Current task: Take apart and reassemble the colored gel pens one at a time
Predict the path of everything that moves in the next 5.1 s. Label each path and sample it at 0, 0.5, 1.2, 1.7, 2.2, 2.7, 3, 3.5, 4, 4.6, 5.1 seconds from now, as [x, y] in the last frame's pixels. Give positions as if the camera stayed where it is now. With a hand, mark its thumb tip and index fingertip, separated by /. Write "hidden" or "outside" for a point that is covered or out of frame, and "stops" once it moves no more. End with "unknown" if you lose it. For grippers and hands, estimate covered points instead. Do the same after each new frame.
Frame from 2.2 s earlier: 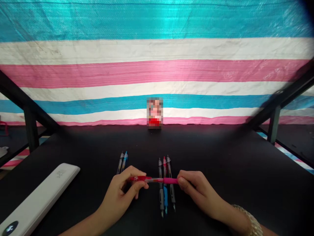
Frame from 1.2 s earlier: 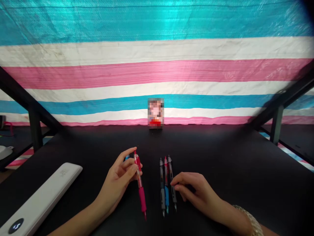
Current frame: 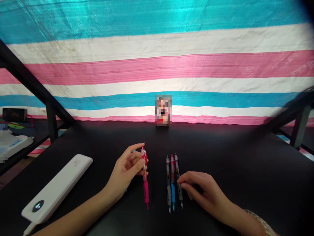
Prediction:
pink gel pen with pink grip: [145, 177] [137, 165] [134, 171] [140, 161] stops
black gel pen with gray grip: [168, 184] [168, 184] [168, 184] [168, 184] [163, 183] [166, 187] [167, 181] [165, 185] [166, 177] [164, 175] [164, 174]
left hand: [145, 158]/[144, 147] [138, 146]/[137, 139] [138, 153]/[142, 145] [154, 174]/[165, 166] [161, 183]/[167, 188] [163, 187]/[171, 186] [160, 183]/[164, 178] [158, 185]/[161, 188] [152, 179]/[159, 177] [152, 173]/[156, 173] [152, 173]/[156, 173]
right hand: [181, 183]/[178, 187] [181, 184]/[178, 187] [182, 184]/[178, 187] [183, 179]/[179, 182] [184, 181]/[180, 183] [178, 195]/[179, 199] [185, 182]/[184, 190] [184, 185]/[182, 191] [184, 180]/[182, 182] [184, 175]/[187, 186] [184, 174]/[187, 184]

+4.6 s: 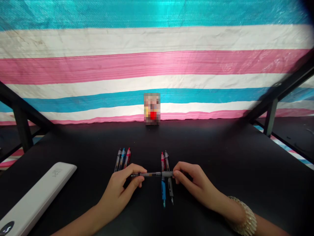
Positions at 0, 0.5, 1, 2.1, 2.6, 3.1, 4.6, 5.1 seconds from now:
black gel pen with gray grip: [154, 174] [154, 173] [155, 174] [155, 167] [157, 166] [155, 168] [152, 174] [153, 174]
left hand: [141, 174]/[146, 173] [142, 174]/[146, 173] [142, 174]/[146, 173] [134, 165]/[135, 166] [131, 166]/[132, 167] [135, 167]/[136, 168] [140, 174]/[140, 174] [140, 173]/[141, 173]
right hand: [173, 172]/[176, 183] [173, 171]/[176, 180] [172, 170]/[177, 181] [185, 168]/[189, 168] [189, 167]/[194, 166] [187, 168]/[192, 168] [176, 176]/[174, 177] [175, 178]/[173, 176]

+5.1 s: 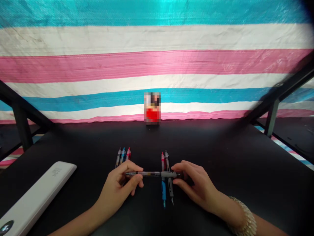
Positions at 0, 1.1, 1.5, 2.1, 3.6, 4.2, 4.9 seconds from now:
black gel pen with gray grip: [153, 174] [153, 175] [152, 175] [142, 167] [134, 181] [130, 176] [126, 170]
left hand: [141, 174]/[141, 173] [142, 175]/[144, 174] [143, 177]/[142, 173] [135, 160]/[135, 158] [133, 158]/[131, 150] [131, 155]/[129, 144] [132, 150]/[131, 142]
right hand: [175, 178]/[173, 177] [177, 176]/[176, 181] [177, 176]/[176, 181] [174, 181]/[169, 174] [174, 182]/[167, 178] stops

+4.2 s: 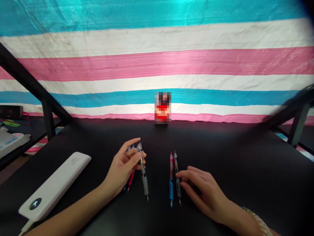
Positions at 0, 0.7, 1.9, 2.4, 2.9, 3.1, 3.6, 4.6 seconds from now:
black gel pen with gray grip: [144, 170] [139, 165] [144, 151] stops
pink gel pen with blue grip: [171, 179] [171, 179] [171, 179] [158, 186] [164, 190] [167, 178] [162, 187] [164, 167]
left hand: [142, 152]/[139, 141] [142, 147]/[141, 140] [165, 190]/[174, 191] [159, 188]/[170, 197] [161, 196]/[173, 190] [156, 183]/[167, 176] [161, 185]/[162, 197] [146, 166]/[151, 163]
right hand: [184, 183]/[177, 179] [185, 182]/[177, 179] [188, 178]/[180, 176] [184, 190]/[176, 182] [176, 197]/[175, 196] [183, 182]/[178, 180] [184, 184]/[177, 182] [187, 172]/[185, 174]

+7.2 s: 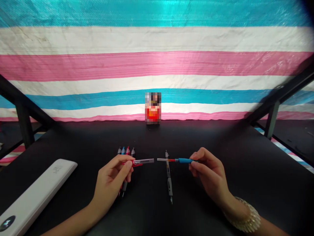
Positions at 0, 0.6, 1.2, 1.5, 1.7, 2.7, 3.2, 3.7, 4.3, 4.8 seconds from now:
pink gel pen with blue grip: [160, 160] [159, 162] [155, 171] [155, 172] [155, 169] [156, 174] stops
left hand: [130, 162]/[134, 162] [131, 162]/[134, 163] [137, 169]/[141, 168] [139, 174]/[143, 172] [138, 171]/[142, 169] [141, 172]/[144, 170] [140, 170]/[142, 170] [140, 170]/[143, 170] [139, 172]/[144, 170] [138, 169]/[144, 168]
right hand: [192, 162]/[195, 162] [191, 163]/[195, 164] [180, 175]/[180, 173] [180, 169]/[180, 177] [178, 171]/[175, 165] [179, 176]/[178, 180] [179, 174]/[179, 183] [176, 176]/[174, 177] [178, 175]/[184, 190] [177, 177]/[188, 190]

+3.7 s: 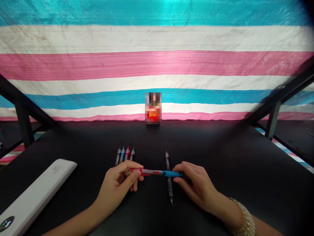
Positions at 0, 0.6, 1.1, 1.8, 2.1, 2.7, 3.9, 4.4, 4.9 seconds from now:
pink gel pen with blue grip: [156, 172] [156, 175] [156, 173] [145, 170] [139, 182] [141, 183] [141, 183] [133, 164] [131, 172]
left hand: [140, 170]/[143, 170] [140, 173]/[144, 171] [139, 170]/[144, 168] [136, 159]/[137, 157] [136, 157]/[135, 149] [137, 158]/[134, 153] [136, 158]/[133, 154] [138, 145]/[136, 137] [141, 156]/[141, 149]
right hand: [176, 177]/[174, 178] [179, 176]/[184, 191] [177, 178]/[188, 191] [171, 187]/[168, 186] [174, 182]/[168, 181] [174, 180]/[168, 180] [175, 179]/[168, 180] [176, 175]/[170, 177] [176, 174]/[171, 176]

